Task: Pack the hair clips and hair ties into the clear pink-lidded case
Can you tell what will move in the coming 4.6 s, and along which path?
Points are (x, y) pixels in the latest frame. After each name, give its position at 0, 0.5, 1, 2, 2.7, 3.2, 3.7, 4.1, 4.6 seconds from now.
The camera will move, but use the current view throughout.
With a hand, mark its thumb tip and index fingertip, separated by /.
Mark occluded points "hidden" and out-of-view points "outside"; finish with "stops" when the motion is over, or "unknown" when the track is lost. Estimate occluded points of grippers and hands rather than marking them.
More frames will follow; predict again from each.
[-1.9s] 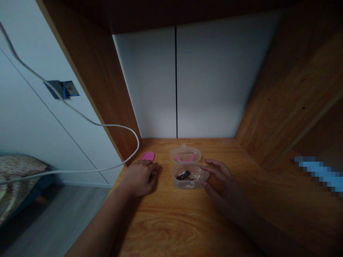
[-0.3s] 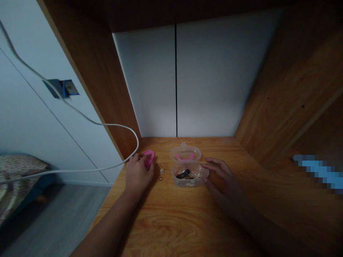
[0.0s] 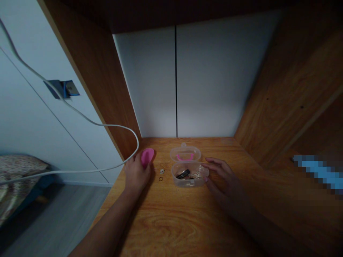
pink oval insert tray: (147, 157) (192, 172) stops
left hand: (149, 161)/(145, 151) (184, 190)/(190, 182) (177, 178)/(182, 175) (180, 182)/(181, 163) (179, 181)/(179, 164) (170, 170)/(171, 156) (155, 169)/(155, 171) (162, 172)/(164, 171) (161, 169)/(164, 168)
right hand: (207, 177)/(202, 166) (205, 183)/(198, 173) (204, 176)/(200, 171) (201, 179)/(196, 166) (200, 181)/(192, 168) (201, 183)/(194, 166) (202, 184)/(197, 165) (203, 183)/(198, 163) (204, 183)/(198, 163)

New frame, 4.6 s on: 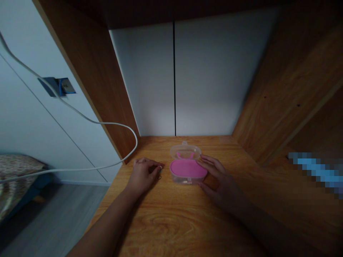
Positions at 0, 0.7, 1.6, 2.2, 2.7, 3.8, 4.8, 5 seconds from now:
pink oval insert tray: (188, 168) (188, 168) (188, 168) (188, 168) (188, 168) (195, 174) stops
clear plastic case with hinged lid: (188, 170) (188, 170) (188, 170) (188, 170) (188, 170) (194, 175) stops
small white hair tie: (161, 168) (161, 168) (167, 172) (179, 177) (193, 192) (204, 171) (199, 170) (199, 171)
left hand: (160, 167)/(162, 166) (157, 166)/(161, 165) (166, 173)/(169, 171) (175, 179)/(173, 181) (190, 192)/(187, 197) (186, 187)/(184, 167) (184, 186)/(180, 166) (185, 186)/(180, 167)
right hand: (202, 181)/(196, 161) (201, 179)/(197, 162) (201, 180)/(196, 162) (201, 189)/(198, 181) (196, 194)/(193, 192) (205, 171)/(205, 168) (207, 172)/(202, 171) (204, 172)/(203, 172)

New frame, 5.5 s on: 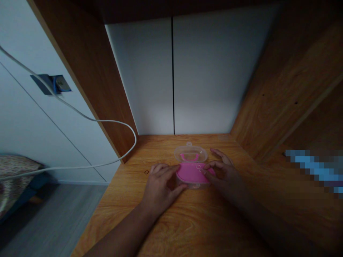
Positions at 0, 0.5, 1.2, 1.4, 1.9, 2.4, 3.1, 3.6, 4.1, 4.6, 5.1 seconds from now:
pink oval insert tray: (193, 173) (194, 173) (198, 177) (198, 177) (188, 166) stops
clear plastic case with hinged lid: (193, 173) (193, 173) (197, 176) (197, 175) (187, 167) stops
small white hair tie: (200, 168) (199, 167) (203, 170) (203, 169) (191, 162) stops
left hand: (187, 186)/(182, 167) (188, 187)/(181, 165) (191, 190)/(185, 168) (191, 192)/(186, 169) (179, 179)/(173, 161) (158, 169)/(160, 167) (159, 168)/(159, 170) (152, 164)/(152, 166) (153, 168)/(157, 166) (158, 169)/(159, 170) (158, 165)/(159, 170)
right hand: (204, 170)/(204, 170) (205, 169)/(205, 171) (205, 168)/(205, 169) (206, 167)/(206, 168) (201, 173)/(200, 160) (210, 169)/(204, 159) stops

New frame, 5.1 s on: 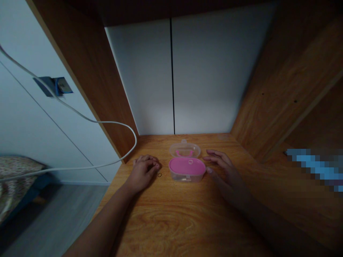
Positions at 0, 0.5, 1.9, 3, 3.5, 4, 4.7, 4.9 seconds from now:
small pale blue hair tie: hidden hidden (156, 164) (192, 189) (194, 191) (191, 188) (190, 183) (190, 184)
left hand: (159, 165)/(159, 170) (156, 164)/(159, 165) (155, 163)/(157, 165) (188, 190)/(190, 191) (188, 188)/(190, 190) (196, 184)/(192, 184) (190, 182)/(189, 179) (190, 183)/(191, 181)
right hand: (207, 167)/(204, 160) (208, 168)/(204, 160) (208, 167)/(204, 160) (198, 193)/(194, 188) (197, 191)/(194, 187) (200, 189)/(195, 189) (204, 177)/(197, 174) (202, 178)/(197, 173)

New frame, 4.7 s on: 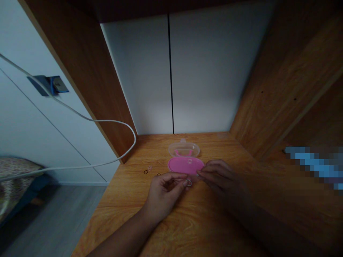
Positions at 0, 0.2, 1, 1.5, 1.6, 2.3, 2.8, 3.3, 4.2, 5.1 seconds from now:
small pale blue hair tie: (189, 183) (189, 184) (190, 183) (192, 184) (193, 184) (191, 186) (193, 190) (191, 188) (201, 168) hidden
left hand: (189, 182)/(188, 179) (189, 183)/(190, 180) (192, 187)/(191, 179) (191, 186)/(190, 182) (191, 187)/(190, 184) (193, 189)/(187, 187) (194, 191)/(187, 184) (193, 187)/(186, 184) (177, 174)/(178, 176) (177, 176)/(180, 171)
right hand: (203, 177)/(196, 174) (201, 178)/(195, 172) (203, 182)/(198, 179) (201, 186)/(194, 184) (200, 187)/(194, 186) (195, 190)/(192, 188) (196, 191)/(192, 187) (194, 191)/(191, 188) (203, 170)/(198, 167) (201, 176)/(193, 169)

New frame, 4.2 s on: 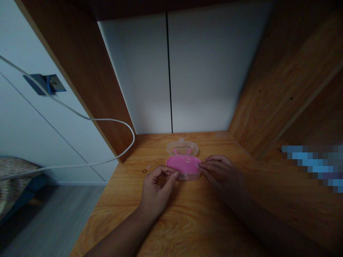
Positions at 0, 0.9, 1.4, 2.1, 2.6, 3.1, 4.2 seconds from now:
small pink hair tie: (148, 167) (148, 167) hidden hidden (149, 165) (181, 177) (191, 183)
left hand: (175, 172)/(176, 175) (176, 174)/(179, 170) (178, 176)/(180, 173) (154, 160)/(156, 160) (149, 165)/(149, 167) (176, 179)/(176, 181) (189, 187)/(191, 184)
right hand: (201, 169)/(197, 166) (199, 175)/(191, 168) (199, 176)/(192, 166) (207, 168)/(202, 168) (207, 166)/(202, 168) (198, 185)/(192, 180) (196, 187)/(190, 185)

